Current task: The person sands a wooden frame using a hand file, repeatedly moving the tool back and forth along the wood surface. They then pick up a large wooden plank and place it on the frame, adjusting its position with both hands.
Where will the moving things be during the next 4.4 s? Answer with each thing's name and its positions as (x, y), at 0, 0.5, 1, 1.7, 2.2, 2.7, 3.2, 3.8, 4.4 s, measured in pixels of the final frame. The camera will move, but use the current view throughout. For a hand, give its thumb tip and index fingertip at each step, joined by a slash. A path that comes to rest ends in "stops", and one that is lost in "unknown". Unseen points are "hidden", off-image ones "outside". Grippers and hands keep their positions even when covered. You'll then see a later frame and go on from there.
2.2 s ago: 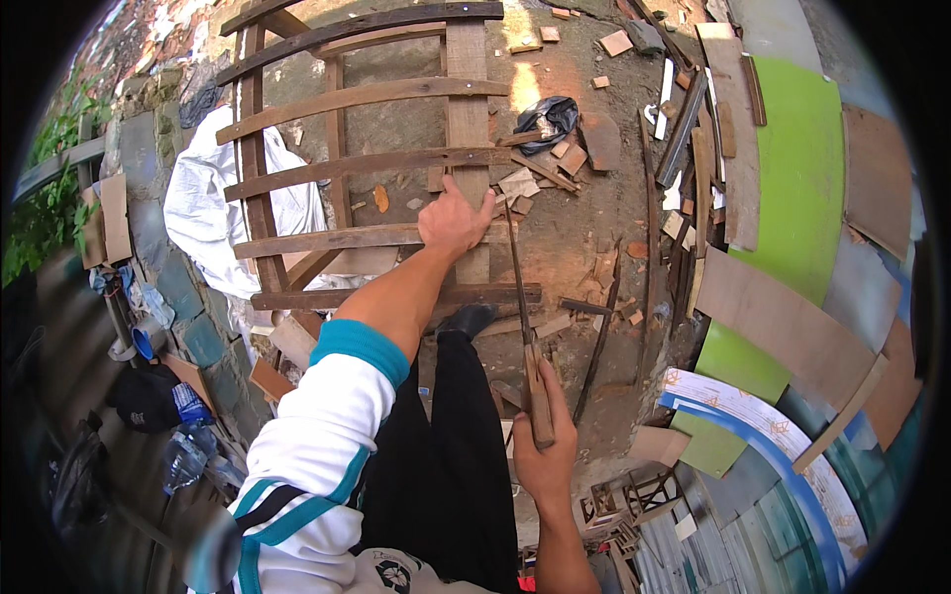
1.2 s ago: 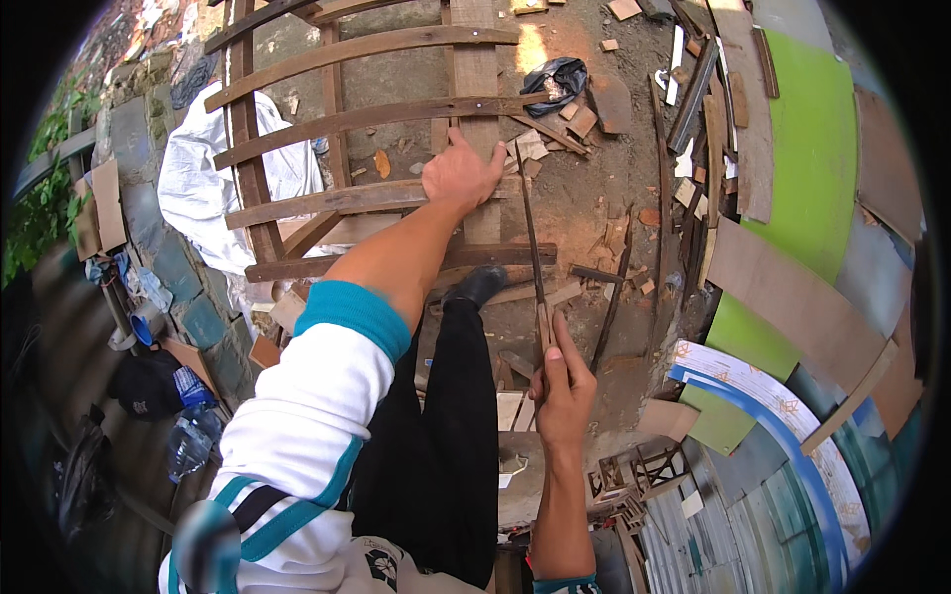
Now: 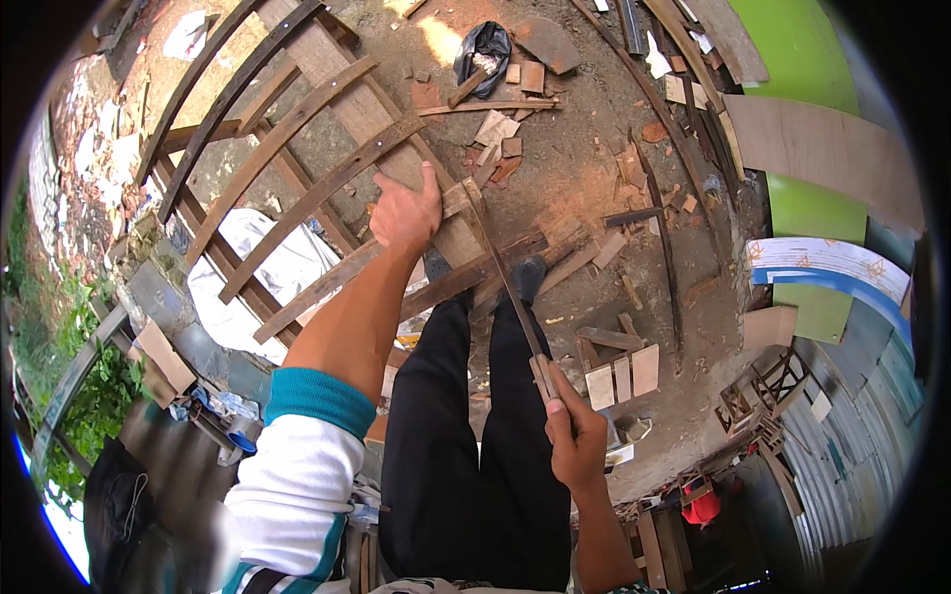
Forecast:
hand saw with wooden handle: (529, 334) (517, 322) (518, 325) (512, 279) (529, 338) (530, 339) (524, 327) (479, 221) (507, 275)
right hand: (547, 374)/(544, 344) (535, 381)/(537, 349) (533, 382)/(535, 349) (531, 336)/(531, 311) (546, 387)/(548, 357) (548, 396)/(550, 366) (547, 390)/(548, 361) (480, 288)/(501, 234) (531, 345)/(535, 284)

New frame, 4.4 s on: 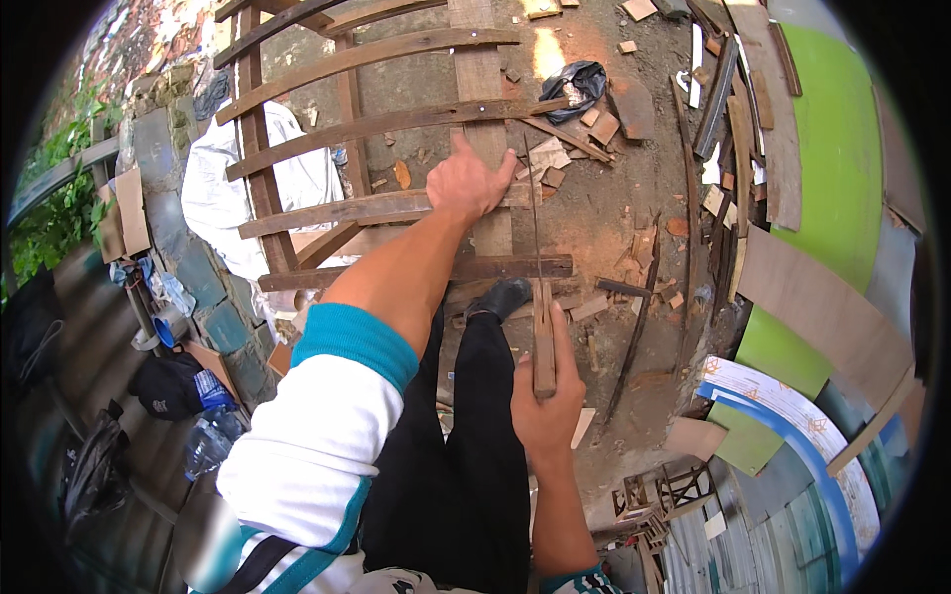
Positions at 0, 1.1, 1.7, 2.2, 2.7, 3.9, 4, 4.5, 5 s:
hand saw with wooden handle: (539, 282) (539, 230) (538, 301) (536, 287) (529, 255) (524, 316) (533, 229) (527, 257) (524, 285)
left hand: (512, 152)/(457, 150) (503, 161)/(448, 157) (504, 148)/(448, 142) (504, 149)/(446, 145) (505, 151)/(444, 144) (499, 146)/(438, 138) (500, 149)/(440, 141) (502, 146)/(437, 133) (499, 148)/(433, 136)
right hand: (533, 356)/(562, 302) (524, 310)/(558, 246) (523, 382)/(560, 313) (523, 364)/(558, 297) (514, 328)/(548, 272) (509, 378)/(541, 334) (510, 312)/(546, 267) (503, 334)/(541, 290) (502, 361)/(539, 319)

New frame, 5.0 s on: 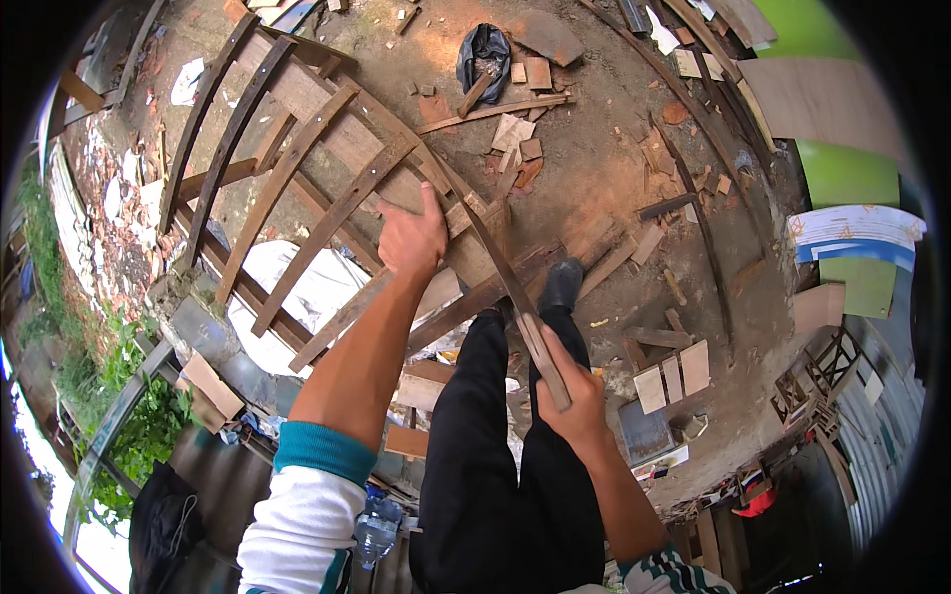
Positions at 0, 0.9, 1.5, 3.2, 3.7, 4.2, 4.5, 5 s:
hand saw with wooden handle: (517, 294) (542, 344) (547, 345) (502, 261) (483, 246) (511, 294) (569, 357) (557, 347)
left hand: (425, 183)/(374, 210) (426, 187)/(383, 215) (431, 182)/(394, 211) (432, 186)/(390, 214) (420, 170)/(392, 199) (423, 167)/(389, 193) (418, 162)/(381, 188) (407, 173)/(391, 199)
right hand: (539, 374)/(546, 321) (569, 420)/(573, 371) (572, 418)/(575, 366) (535, 334)/(532, 280) (493, 299)/(500, 243) (543, 349)/(537, 304) (595, 414)/(593, 382) (579, 397)/(572, 362)

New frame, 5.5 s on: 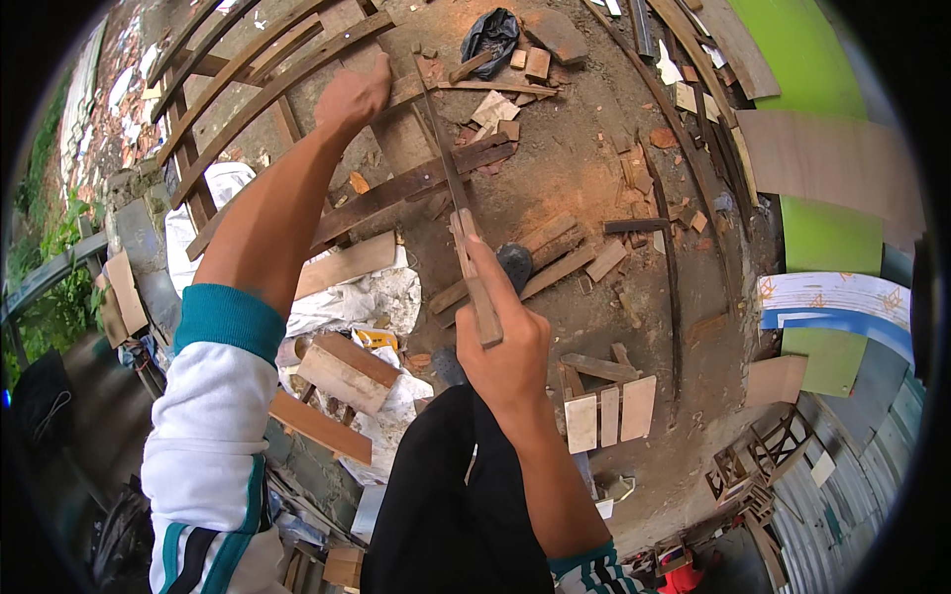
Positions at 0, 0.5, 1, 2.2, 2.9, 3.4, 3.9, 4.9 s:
hand saw with wooden handle: (459, 208) (434, 158) (436, 149) (496, 302) (614, 285) (600, 277) (548, 276) (507, 246)
left hand: (384, 58)/(353, 92) (378, 56)/(346, 92) (379, 57)/(341, 87) (392, 53)/(358, 89) (426, 103)/(409, 97) (467, 66)/(439, 66) (464, 126)/(452, 119) (432, 117)/(416, 108)
right hand: (474, 306)/(475, 241) (444, 257)/(450, 186) (436, 245)/(445, 175) (509, 395)/(518, 354) (608, 350)/(632, 307) (599, 348)/(621, 302) (546, 360)/(574, 312) (521, 317)/(538, 272)

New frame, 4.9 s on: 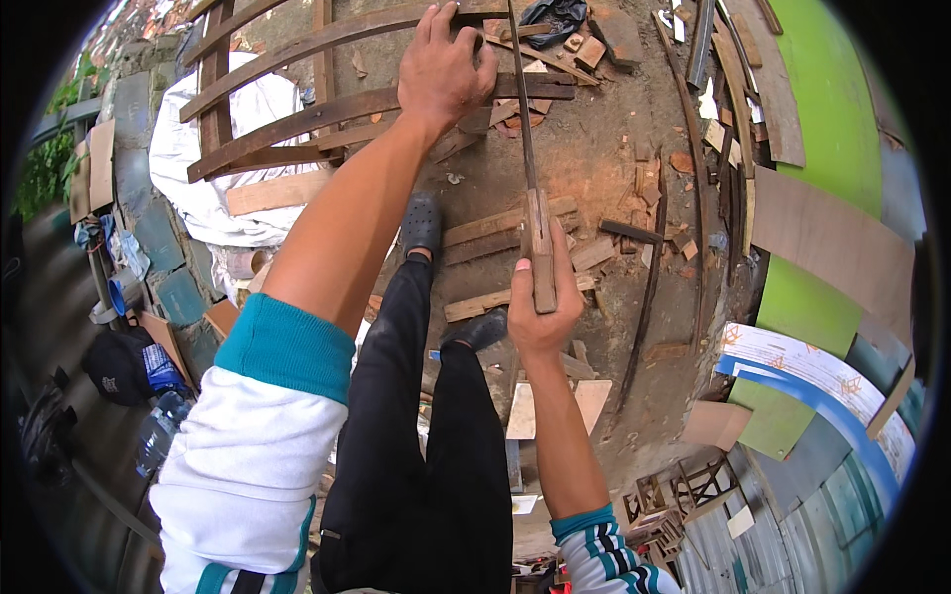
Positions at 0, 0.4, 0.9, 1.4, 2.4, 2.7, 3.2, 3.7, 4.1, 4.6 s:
hand saw with wooden handle: (532, 186) (530, 187) (531, 191) (537, 192) (546, 235) (541, 238) (530, 239) (539, 227) (531, 199) (525, 181)
left hand: (490, 44)/(476, 31) (498, 52)/(475, 38) (500, 76)/(491, 64) (503, 77)/(487, 69) (501, 82)/(486, 78) (507, 77)/(491, 73) (506, 76)/(490, 73) (504, 75)/(490, 72) (499, 75)/(486, 72) (497, 73)/(487, 61)
right hand: (526, 263)/(556, 221) (525, 264)/(553, 218) (528, 266)/(555, 219) (534, 278)/(562, 226) (538, 326)/(574, 272) (533, 317)/(566, 271) (518, 314)/(548, 273) (533, 308)/(563, 257) (526, 280)/(556, 227) (519, 276)/(545, 218)

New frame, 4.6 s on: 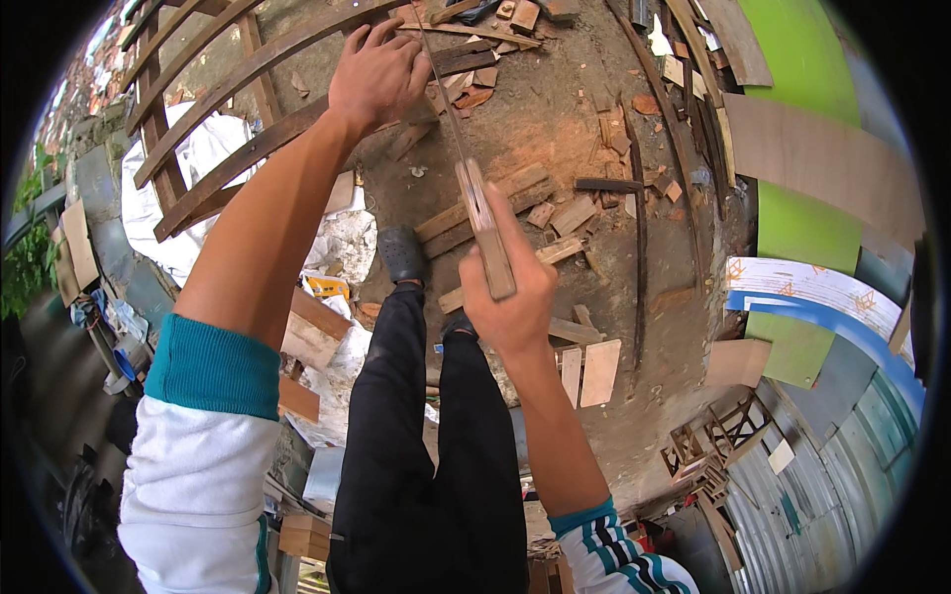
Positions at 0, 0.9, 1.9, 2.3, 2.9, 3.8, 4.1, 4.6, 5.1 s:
hand saw with wooden handle: (464, 157) (443, 84) (505, 225) (470, 136) (473, 158) (438, 39) (471, 170) (489, 171) (462, 137)
left hand: (421, 57)/(411, 47) (425, 56)/(416, 47) (397, 27)/(360, 69) (387, 25)/(352, 65) (391, 28)/(353, 65) (409, 41)/(364, 72) (398, 46)/(356, 81) (401, 36)/(362, 72) (394, 40)/(355, 78)
right hand: (480, 256)/(493, 190) (443, 164)/(468, 97) (519, 312)/(539, 256) (491, 217)/(509, 159) (487, 254)/(504, 191) (430, 56)/(452, 42) (486, 287)/(508, 226) (512, 296)/(528, 228) (481, 237)/(500, 184)

